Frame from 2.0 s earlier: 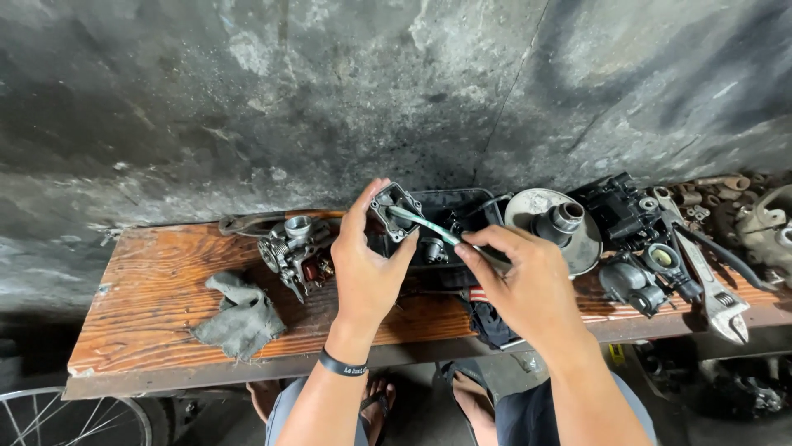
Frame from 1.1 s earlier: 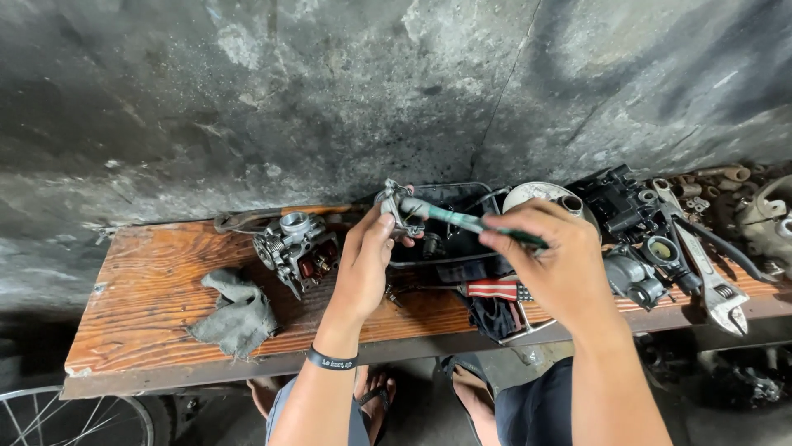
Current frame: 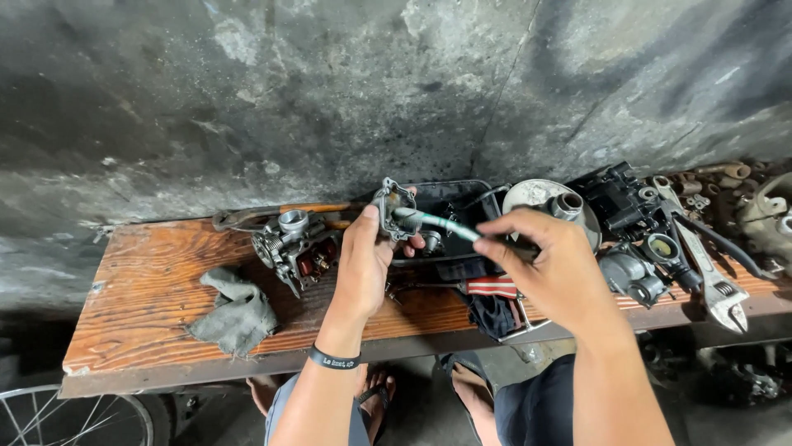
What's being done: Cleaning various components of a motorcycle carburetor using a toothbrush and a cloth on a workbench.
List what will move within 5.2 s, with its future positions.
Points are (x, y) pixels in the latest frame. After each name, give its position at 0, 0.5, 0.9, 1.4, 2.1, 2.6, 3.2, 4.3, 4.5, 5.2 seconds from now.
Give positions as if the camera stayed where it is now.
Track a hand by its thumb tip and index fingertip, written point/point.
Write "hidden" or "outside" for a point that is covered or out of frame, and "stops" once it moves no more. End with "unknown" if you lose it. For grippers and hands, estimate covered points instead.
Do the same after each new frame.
silver carburetor float bowl: (398, 211) (418, 212) (418, 216) (411, 211) (420, 217) (414, 217) (414, 213) (402, 211) stops
green and white toothbrush: (463, 232) (496, 229) (483, 232) (476, 229) (486, 235) (479, 235) (472, 241) (469, 237) stops
left hand: (368, 201)/(415, 207) (421, 228)/(417, 187) (427, 243)/(407, 182) (424, 239)/(390, 184) (425, 238)/(405, 194) (420, 238)/(400, 187) (427, 240)/(395, 176) (415, 233)/(388, 178) (413, 235)/(389, 179) (412, 236)/(401, 176)
right hand: (484, 245)/(477, 237) (512, 249)/(517, 232) (500, 255)/(501, 243) (487, 255)/(490, 237) (496, 252)/(497, 233) (488, 253)/(491, 236) (488, 262)/(494, 248) (488, 257)/(493, 245) (486, 264)/(486, 253) (484, 259)/(485, 252)

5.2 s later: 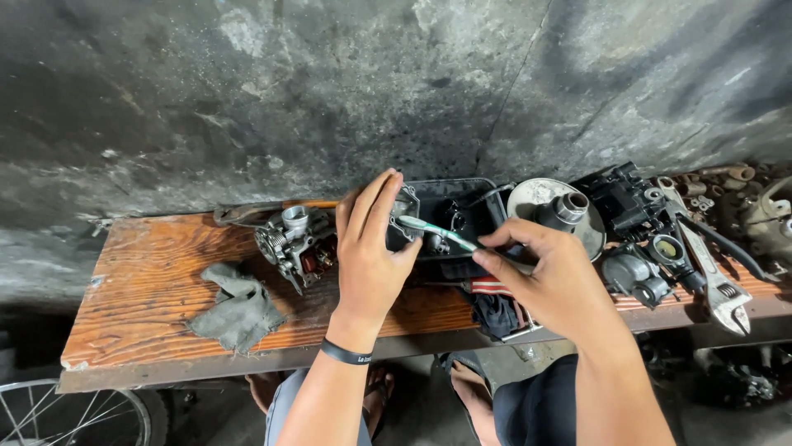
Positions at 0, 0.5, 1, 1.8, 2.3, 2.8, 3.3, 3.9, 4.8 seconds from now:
green and white toothbrush: (465, 243) (485, 207) (461, 225) (467, 215) (504, 190) (470, 243) (465, 215) (465, 215) (471, 213)
left hand: (412, 238)/(401, 177) (422, 233)/(389, 177) (429, 243)/(394, 196) (422, 237)/(385, 191) (422, 235)/(383, 192) (427, 240)/(394, 186) (417, 239)/(393, 174) (395, 235)/(389, 180) (390, 233)/(387, 172)
right hand: (485, 261)/(486, 254) (490, 218)/(494, 217) (478, 240)/(479, 234) (483, 229)/(484, 228) (517, 208)/(514, 198) (478, 248)/(477, 244) (485, 235)/(476, 221) (483, 232)/(470, 217) (488, 232)/(477, 214)

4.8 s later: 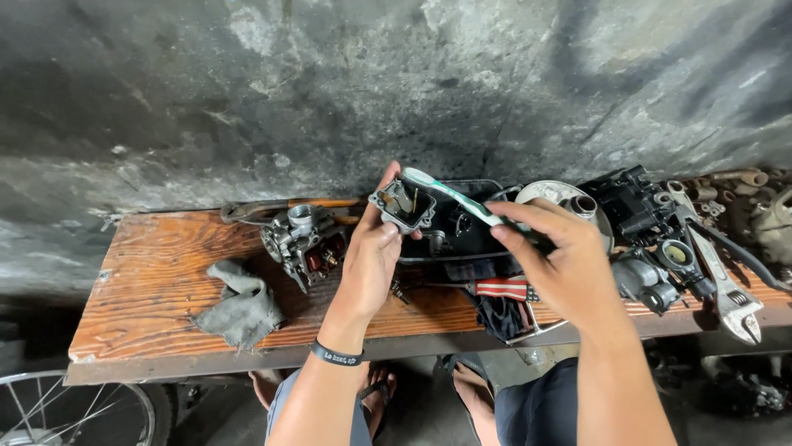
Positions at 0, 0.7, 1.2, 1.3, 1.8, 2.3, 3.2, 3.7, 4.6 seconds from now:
silver carburetor float bowl: (402, 206) (383, 193) (387, 198) (387, 199) (385, 198) (387, 199) (392, 199) (392, 201) (416, 212)
green and white toothbrush: (476, 208) (476, 219) (465, 222) (461, 221) (470, 222) (477, 222) (478, 226) (477, 226) (495, 221)
left hand: (395, 228)/(392, 167) (388, 213)/(362, 157) (399, 209)/(376, 165) (398, 208)/(379, 168) (395, 207)/(379, 175) (395, 206)/(381, 178) (409, 208)/(389, 178) (406, 212)/(384, 179) (431, 230)/(398, 179)
right hand: (493, 228)/(483, 210) (502, 241)/(487, 223) (485, 245)/(476, 225) (482, 240)/(471, 218) (487, 237)/(479, 219) (499, 236)/(490, 221) (498, 243)/(484, 224) (498, 242)/(485, 221) (515, 237)/(509, 227)

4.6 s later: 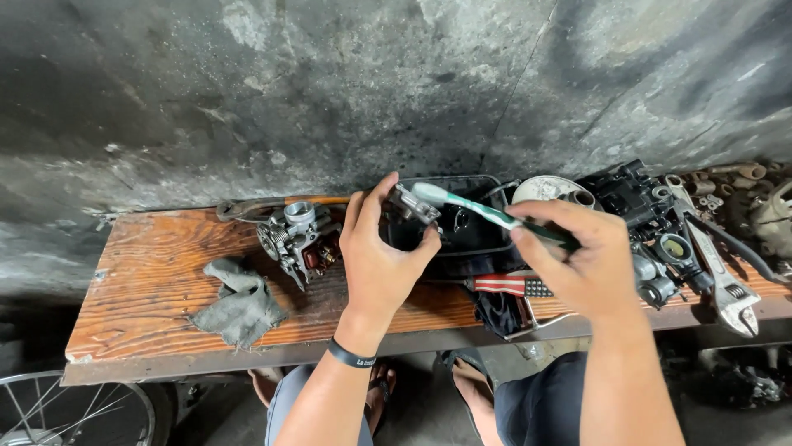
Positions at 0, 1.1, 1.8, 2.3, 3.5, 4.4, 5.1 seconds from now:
green and white toothbrush: (495, 216) (500, 226) (490, 216) (487, 216) (510, 208) (506, 219) (496, 196)
left hand: (430, 226)/(396, 173) (422, 234)/(409, 179) (417, 238)/(425, 184) (418, 238)/(428, 186) (415, 236)/(422, 182) stops
right hand: (515, 232)/(509, 222) (523, 247)/(518, 221) (508, 224)/(499, 204) (508, 227)/(500, 204) (531, 210)/(524, 199) (523, 216)/(518, 209) (519, 202)/(512, 190)

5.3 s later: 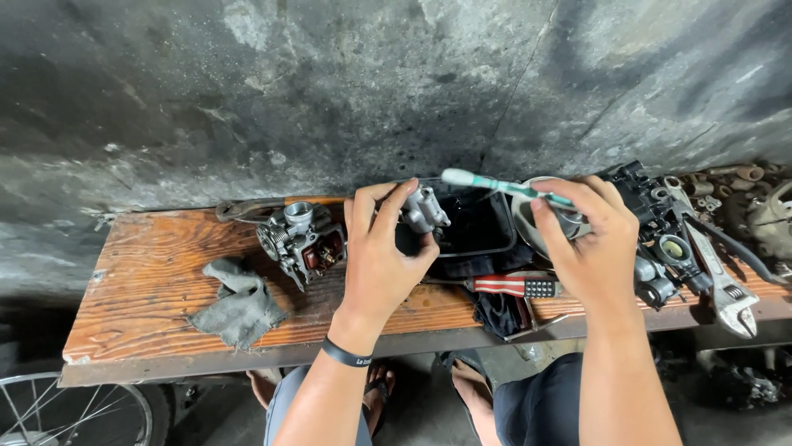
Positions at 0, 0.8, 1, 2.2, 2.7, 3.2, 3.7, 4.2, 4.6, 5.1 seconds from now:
silver carburetor float bowl: (424, 209) (424, 210) (419, 211) (421, 208) (407, 214) (392, 227) (374, 292) (401, 335) (404, 356) (396, 350)
green and white toothbrush: (514, 188) (508, 184) (503, 209) (507, 230) stops
gray cloth rag: (238, 305) (238, 305) (238, 305) (238, 305) (238, 305) (234, 290) (353, 319) (378, 422) (398, 411) (455, 391)
left hand: (422, 235)/(418, 179) (423, 234)/(417, 178) (421, 233)/(411, 173) (393, 206)/(414, 239) (386, 230)/(372, 202) (260, 293)/(233, 287) (378, 309)/(361, 299) (363, 295)/(363, 292) (413, 352)/(419, 337) (356, 343)/(379, 347)
right hand: (538, 199)/(532, 189) (527, 198)/(524, 186) (515, 219)/(514, 207) (415, 237)/(436, 189) (409, 245)/(418, 195) (387, 254)/(398, 194) (365, 305)/(377, 269) (391, 362)/(412, 320) (400, 392)/(426, 328) (478, 360)/(478, 361)

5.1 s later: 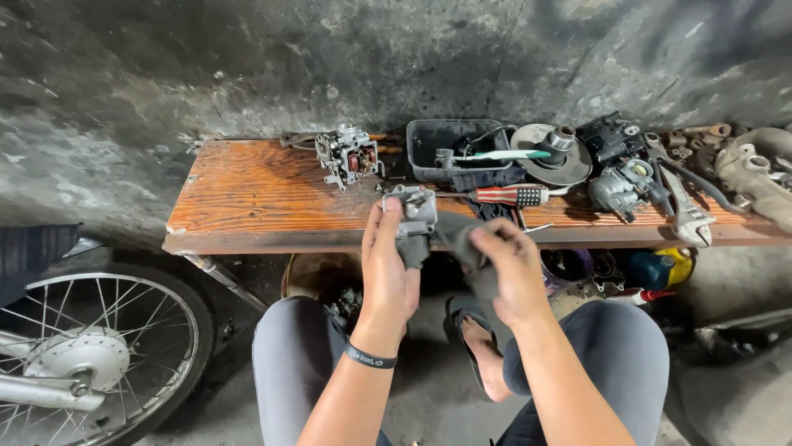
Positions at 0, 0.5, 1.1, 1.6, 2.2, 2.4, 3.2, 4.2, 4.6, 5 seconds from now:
silver carburetor float bowl: (415, 211) (434, 224) (422, 184) (429, 137) (436, 105) (438, 120) (450, 110) (411, 87) (424, 103) (420, 107)
gray cloth rag: (455, 239) (459, 243) (446, 196) (449, 173) (456, 136) (465, 137) (472, 134) (431, 148) (444, 169) (441, 163)
left hand: (387, 202)/(402, 209) (444, 228)/(445, 227) (422, 181)/(423, 178) (429, 134)/(432, 138) (441, 104)/(442, 107) (443, 125)/(443, 122) (443, 123)/(451, 115) (395, 101)/(411, 95) (420, 136)/(429, 133) (408, 134)/(420, 128)
right hand: (474, 232)/(474, 236) (460, 225)/(457, 215) (438, 214)/(436, 206) (445, 146)/(454, 134) (460, 109)/(467, 107) (470, 102)/(473, 99) (475, 123)/(480, 119) (424, 119)/(436, 117) (429, 133)/(432, 133) (437, 130)/(444, 132)

